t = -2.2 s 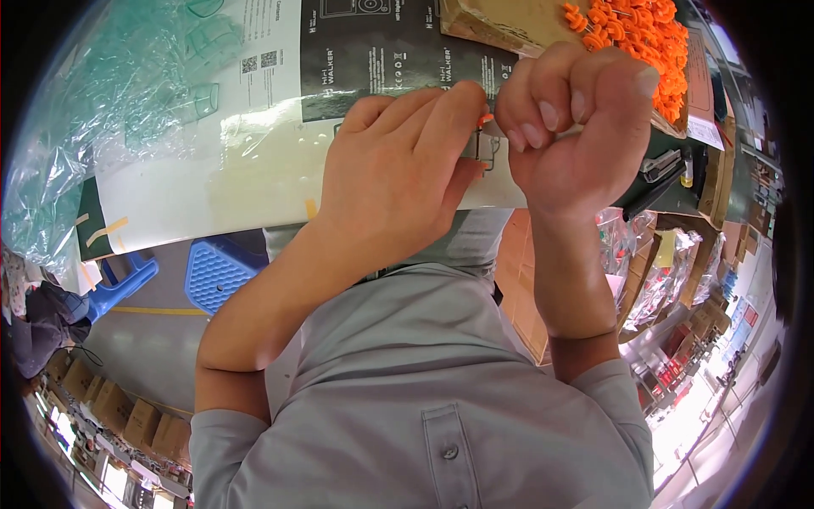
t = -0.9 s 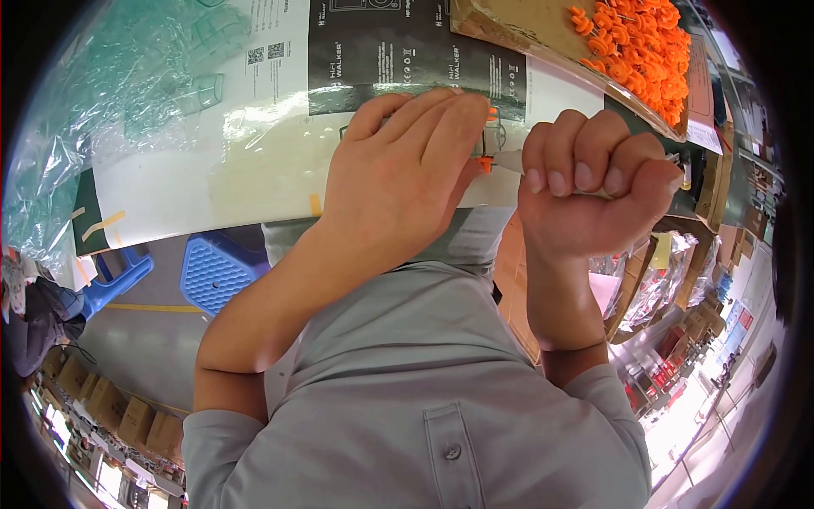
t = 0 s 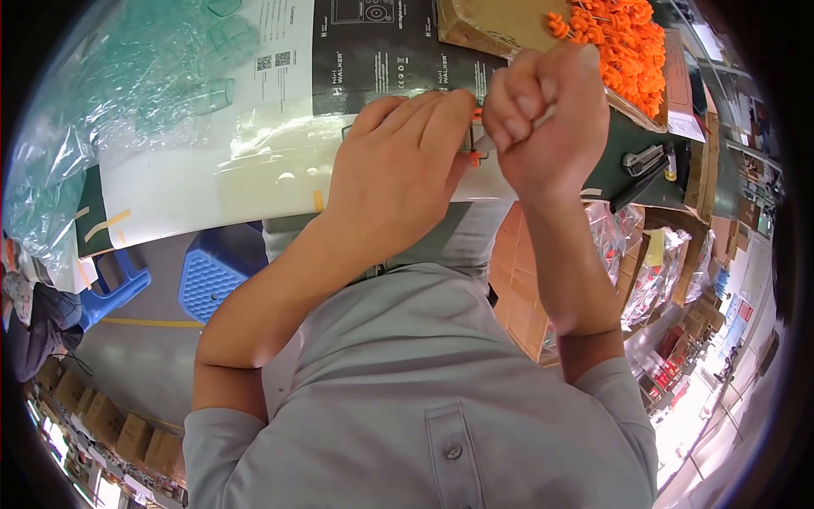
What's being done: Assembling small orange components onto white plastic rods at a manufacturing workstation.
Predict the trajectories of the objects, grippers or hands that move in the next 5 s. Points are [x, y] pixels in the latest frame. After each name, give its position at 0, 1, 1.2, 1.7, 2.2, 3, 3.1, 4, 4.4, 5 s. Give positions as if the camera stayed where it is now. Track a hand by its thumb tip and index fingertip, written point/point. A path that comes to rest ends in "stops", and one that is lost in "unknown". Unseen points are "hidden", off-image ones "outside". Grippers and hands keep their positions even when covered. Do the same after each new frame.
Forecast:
small white applicator bottle: [541, 117] [521, 159] [542, 160] [582, 223] [573, 219] [596, 204] [600, 205] [628, 159] outside outside
clear green plastic shell: [468, 137] [455, 139] [450, 145] [470, 187] [463, 186] outside outside stops
metal axle with orange gears: [474, 136] [469, 135] [469, 144] [482, 184] [472, 182] outside outside stops
clear green plastic shell: hidden hidden hidden hidden hidden hidden hidden [426, 117] [466, 154] [482, 127]
left hand: [458, 156]/[473, 108] [432, 161]/[454, 85] [436, 163]/[464, 90] [461, 196]/[521, 119] [462, 200]/[511, 119] outside outside [399, 149]/[425, 103] [443, 184]/[468, 154] [470, 167]/[489, 95]
right hand: [601, 52]/[562, 95] [480, 156]/[488, 108] [492, 163]/[502, 109] [499, 292]/[535, 128] [485, 288]/[526, 135] [580, 191]/[589, 173] [592, 188]/[594, 171] [621, 132]/[612, 98] outside outside

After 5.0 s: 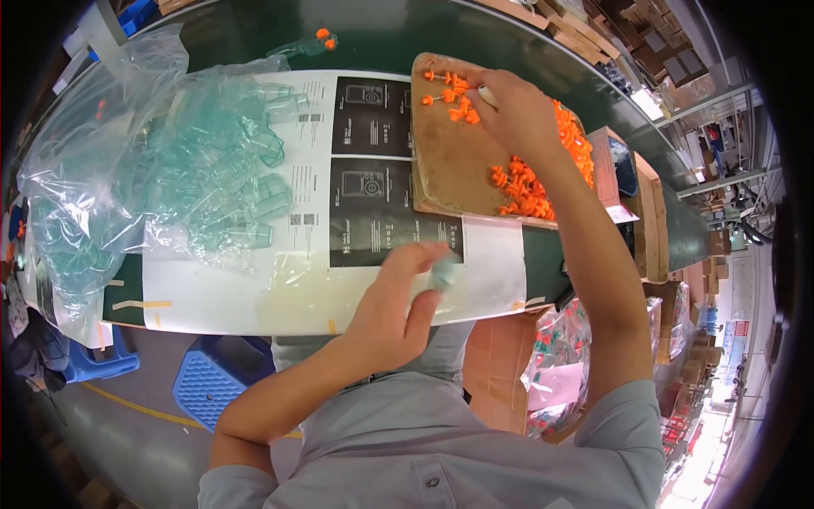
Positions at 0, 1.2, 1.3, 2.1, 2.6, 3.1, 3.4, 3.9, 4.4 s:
small white applicator bottle: [487, 95] [509, 281] [508, 282] [513, 288] [522, 289] [501, 273] [495, 265] [443, 260] [497, 273]
clear green plastic shell: [439, 274] [431, 288] [431, 288] [431, 288] [433, 283] [432, 284] [433, 284] [425, 283] [434, 282]
metal axle with orange gears: hidden [457, 295] [457, 294] [457, 302] [440, 283] stops
left hand: [433, 300]/[442, 254] [432, 309]/[438, 251] [433, 309]/[439, 251] [438, 319]/[448, 268] [426, 292]/[445, 261] [431, 296]/[440, 267] [425, 296]/[437, 259] [422, 292]/[426, 247] [430, 293]/[436, 264]
right hand: [474, 99]/[477, 86] [595, 240]/[572, 272] [594, 241]/[570, 272] [605, 275]/[573, 296] [578, 257]/[547, 267] [549, 243]/[514, 267] [527, 224]/[508, 253] [464, 189]/[458, 221] [521, 236]/[503, 262]

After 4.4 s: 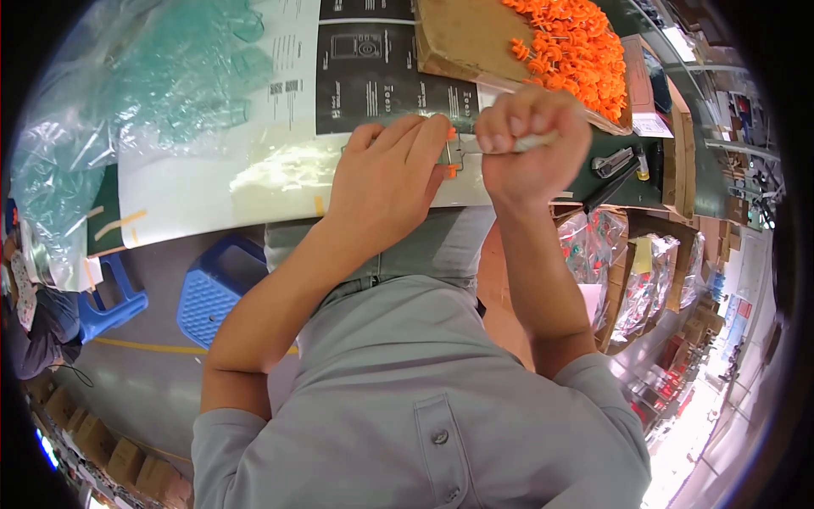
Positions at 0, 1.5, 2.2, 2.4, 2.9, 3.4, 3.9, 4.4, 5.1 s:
small white applicator bottle: [524, 143] [483, 164] [539, 142] [507, 129] [490, 127] [535, 114] [517, 163] [644, 307] [636, 344]
clear green plastic shell: [445, 153] [437, 164] [429, 165] [427, 166] [434, 172] [436, 169] [427, 169] [426, 156] [404, 133]
metal axle with orange gears: [452, 151] [447, 165] [448, 164] [446, 165] [453, 171] [456, 164] [442, 168] [442, 162] [399, 131]
left hand: [441, 169]/[448, 130] [420, 185]/[423, 115] [419, 186]/[420, 115] [421, 186]/[424, 122] [426, 183]/[422, 116] [427, 187]/[422, 118] [417, 187]/[427, 126] [421, 176]/[456, 107] [403, 133]/[464, 62]
right hand: [554, 100]/[532, 129] [450, 166]/[453, 131] [495, 124]/[492, 113] [578, 80]/[549, 85] [560, 57]/[532, 94] [486, 101]/[482, 93] [477, 169]/[478, 127] [745, 292]/[721, 312] [738, 346]/[728, 361]

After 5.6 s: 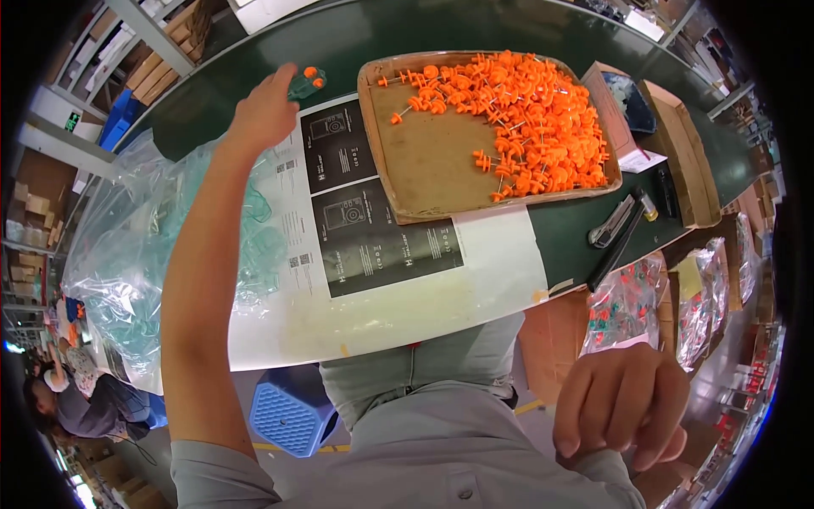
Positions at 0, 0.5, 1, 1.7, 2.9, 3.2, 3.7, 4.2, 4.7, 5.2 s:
small white applicator bottle: [567, 402] [557, 362] [461, 122] [455, 83] [444, 240] [458, 251] [485, 272] [471, 302] [478, 293] [475, 308]
clear green plastic shell: [303, 85] [281, 100] [281, 100] [281, 100] [281, 100] [281, 100] hidden hidden hidden hidden
metal axle with orange gears: [314, 78] [296, 87] [296, 87] [296, 87] [296, 87] [296, 87] hidden hidden hidden hidden
clear green plastic shell: hidden hidden [397, 301] [416, 287] [387, 287] [403, 301] [382, 307] stops
metal axle with orange gears: hidden hidden hidden hidden [393, 258] [407, 265] [403, 296] [418, 305] [428, 315] [422, 308]
left hand: [288, 104]/[293, 73] [265, 145]/[266, 109] [388, 316]/[397, 287] [431, 322]/[438, 301] [403, 300]/[376, 231] [422, 304]/[390, 245] [404, 321]/[367, 264] [421, 329]/[382, 273] [428, 339]/[391, 282] [419, 329]/[400, 283]
right hand: [672, 450]/[638, 453] [620, 352]/[583, 365] [444, 126]/[450, 121] [440, 93]/[445, 89] [411, 252]/[409, 241] [424, 254]/[426, 247] [622, 200]/[564, 263] [588, 222]/[539, 291] [607, 233]/[552, 295] [582, 235]/[540, 292]

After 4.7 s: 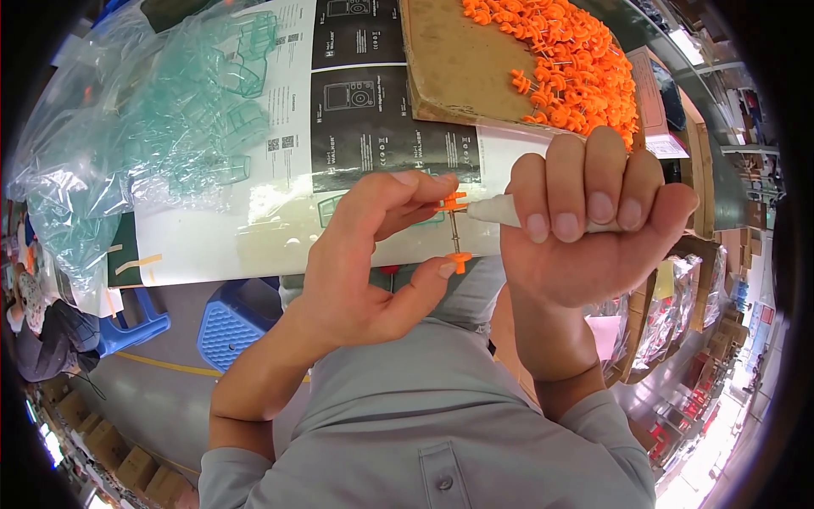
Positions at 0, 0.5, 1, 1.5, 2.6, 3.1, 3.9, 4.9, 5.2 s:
small white applicator bottle: [534, 214] [519, 234] [529, 223] [500, 187] [517, 208] [482, 230] [467, 208] [511, 257] [526, 245]
clear green plastic shell: [388, 213] [388, 213] [409, 206] [413, 204] [421, 205] [415, 204] [402, 206] outside outside
metal axle with orange gears: [455, 233] [440, 224] [426, 203] [425, 202] [431, 202] [422, 202] [416, 194] outside outside
left hand: [440, 266]/[422, 174] [425, 252]/[423, 184] [417, 223]/[421, 173] [418, 225]/[422, 176] [423, 224]/[422, 182] [419, 227]/[421, 186] [404, 234]/[396, 172] [206, 2]/outside [94, 131]/[78, 105]
right hand: [692, 189]/[633, 236] [660, 183]/[606, 232] [618, 156]/[572, 200] [568, 136]/[514, 172] [583, 157]/[536, 191] [551, 204]/[501, 223] [434, 199]/[436, 164] [490, 251]/[490, 225] [496, 243]/[493, 214]

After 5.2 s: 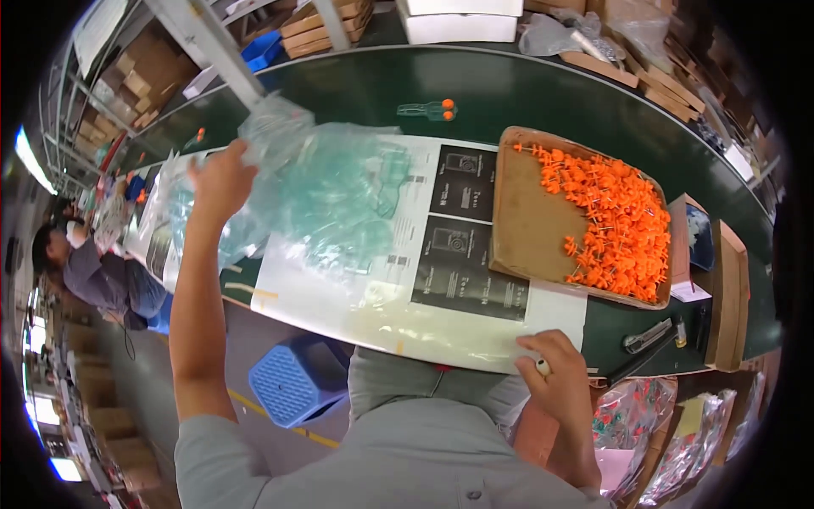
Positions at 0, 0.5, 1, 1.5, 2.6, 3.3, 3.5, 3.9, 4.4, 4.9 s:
small white applicator bottle: [543, 368] [525, 362] [395, 335] [340, 331] hidden [626, 384] [618, 386] [607, 390] [651, 461] hidden
large clear plastic bag: [305, 172] [320, 162] [244, 141] [255, 231] [414, 180] [629, 358] [618, 334] hidden hidden hidden
pile of clear green plastic shells: [346, 197] [377, 210] stops
left hand: [252, 177]/[241, 147] [269, 67]/[277, 69] [132, 91]/[132, 83] [142, 265]/[139, 247] [401, 235]/[410, 193] [265, 116]/[303, 67] [145, 180]/[181, 105] unknown
right hand: [522, 363]/[525, 342] [502, 363]/[506, 343] [384, 342]/[385, 320] [291, 309]/[305, 247] [453, 326]/[464, 263] [632, 378]/[633, 387] [605, 325]/[614, 327] [643, 377]/[643, 374] unknown

